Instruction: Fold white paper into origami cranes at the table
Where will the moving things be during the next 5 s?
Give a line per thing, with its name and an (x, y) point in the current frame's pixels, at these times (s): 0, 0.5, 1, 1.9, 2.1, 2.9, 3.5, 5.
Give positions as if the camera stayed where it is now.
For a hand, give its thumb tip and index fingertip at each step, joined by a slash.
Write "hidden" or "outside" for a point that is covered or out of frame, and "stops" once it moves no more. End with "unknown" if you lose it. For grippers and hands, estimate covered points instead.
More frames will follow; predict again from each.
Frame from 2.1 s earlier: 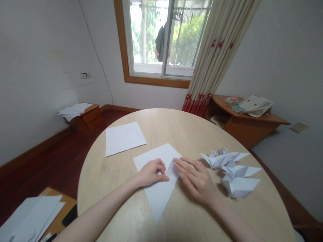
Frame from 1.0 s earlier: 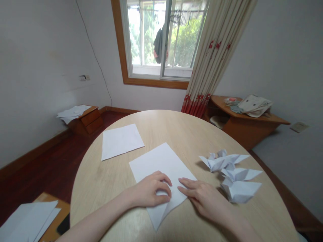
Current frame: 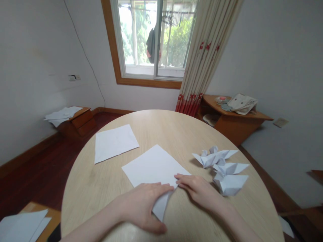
white square paper sheet: (157, 176) (154, 173) (150, 189) (146, 198) (146, 198) (149, 208) stops
left hand: (164, 239)/(174, 188) (158, 195)/(171, 186) (163, 194)/(168, 185) (168, 198)/(162, 200) (166, 198)/(159, 199) (166, 202)/(159, 211) (168, 199)/(163, 204) (166, 196)/(161, 201)
right hand: (180, 183)/(172, 182) (179, 181)/(175, 184) (179, 179)/(177, 183) (174, 183)/(175, 190) (174, 184)/(176, 188) (174, 185)/(176, 189) (173, 185)/(175, 190) (172, 185)/(173, 189)

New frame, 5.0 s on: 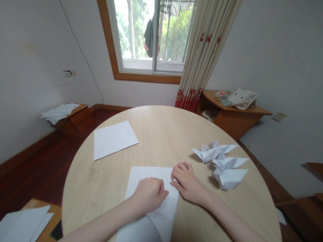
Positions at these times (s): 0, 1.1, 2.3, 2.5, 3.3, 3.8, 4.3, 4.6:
left hand: (166, 191)/(161, 196) (166, 193)/(174, 195) (166, 193)/(175, 194) (166, 194)/(175, 194) (166, 195)/(175, 195) (167, 195)/(176, 195) (167, 195)/(177, 195) (167, 196)/(178, 197)
right hand: (172, 180)/(173, 184) (178, 169)/(178, 171) (180, 167)/(181, 172) (179, 166)/(180, 172) (179, 165)/(181, 170) (180, 179)/(172, 176) (182, 189)/(171, 178) (182, 189)/(172, 176)

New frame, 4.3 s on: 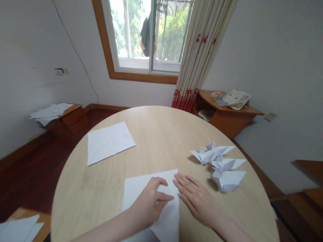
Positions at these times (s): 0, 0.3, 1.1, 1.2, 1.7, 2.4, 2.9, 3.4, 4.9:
right hand: (181, 193)/(170, 181) (182, 193)/(171, 180) (181, 190)/(172, 178) (181, 189)/(172, 177) (182, 184)/(176, 172) (182, 181)/(175, 169) (182, 179)/(176, 168) (182, 179)/(176, 168) (178, 188)/(173, 177)

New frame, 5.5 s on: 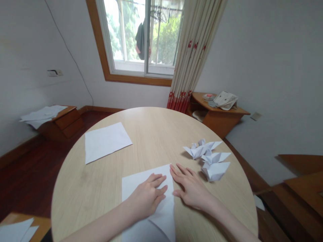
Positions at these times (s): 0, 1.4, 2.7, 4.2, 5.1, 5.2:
white square paper sheet: (148, 204) (148, 202) (148, 200) (146, 173) (159, 169) (160, 169)
left hand: (163, 196)/(169, 189) (162, 195)/(165, 194) (160, 186)/(160, 180) (160, 188)/(156, 165) (144, 173)/(148, 159) (143, 171)/(147, 158)
right hand: (175, 191)/(168, 170) (172, 186)/(170, 169) (166, 176)/(158, 167) (168, 174)/(166, 179) (166, 181)/(156, 178) (165, 183)/(156, 179)

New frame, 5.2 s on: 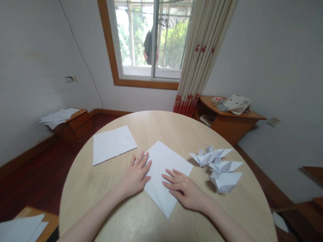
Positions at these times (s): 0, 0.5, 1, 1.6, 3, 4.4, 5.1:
white square paper sheet: (164, 175) (161, 175) (159, 173) (160, 172) (163, 166) (164, 168) (161, 173)
left hand: (147, 176)/(152, 163) (143, 166)/(147, 158) (145, 164)/(150, 160) (165, 204)/(163, 183) (158, 190)/(150, 191) (143, 186)/(151, 184) (152, 208)/(153, 185)
right hand: (169, 191)/(159, 186) (169, 211)/(158, 186) (172, 202)/(164, 179) (172, 194)/(167, 184) (180, 166)/(180, 166) (163, 179)/(164, 186) (165, 181)/(165, 187)

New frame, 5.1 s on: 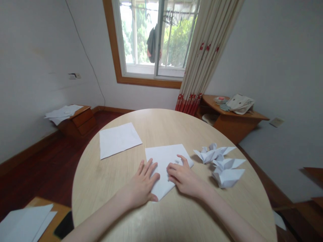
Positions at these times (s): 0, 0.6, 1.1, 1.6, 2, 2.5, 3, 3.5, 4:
left hand: (157, 200)/(158, 179) (163, 209)/(163, 192) (163, 207)/(172, 186) (163, 208)/(172, 187) (163, 208)/(171, 187) (162, 209)/(171, 187) (164, 208)/(171, 187) (168, 206)/(171, 188) (169, 201)/(171, 189)
right hand: (170, 175)/(170, 181) (169, 176)/(168, 178) (168, 174)/(169, 176) (167, 174)/(168, 175) (168, 171)/(168, 174) (168, 171)/(168, 174) (168, 170)/(165, 169) (182, 173)/(176, 173) (181, 185)/(173, 179)

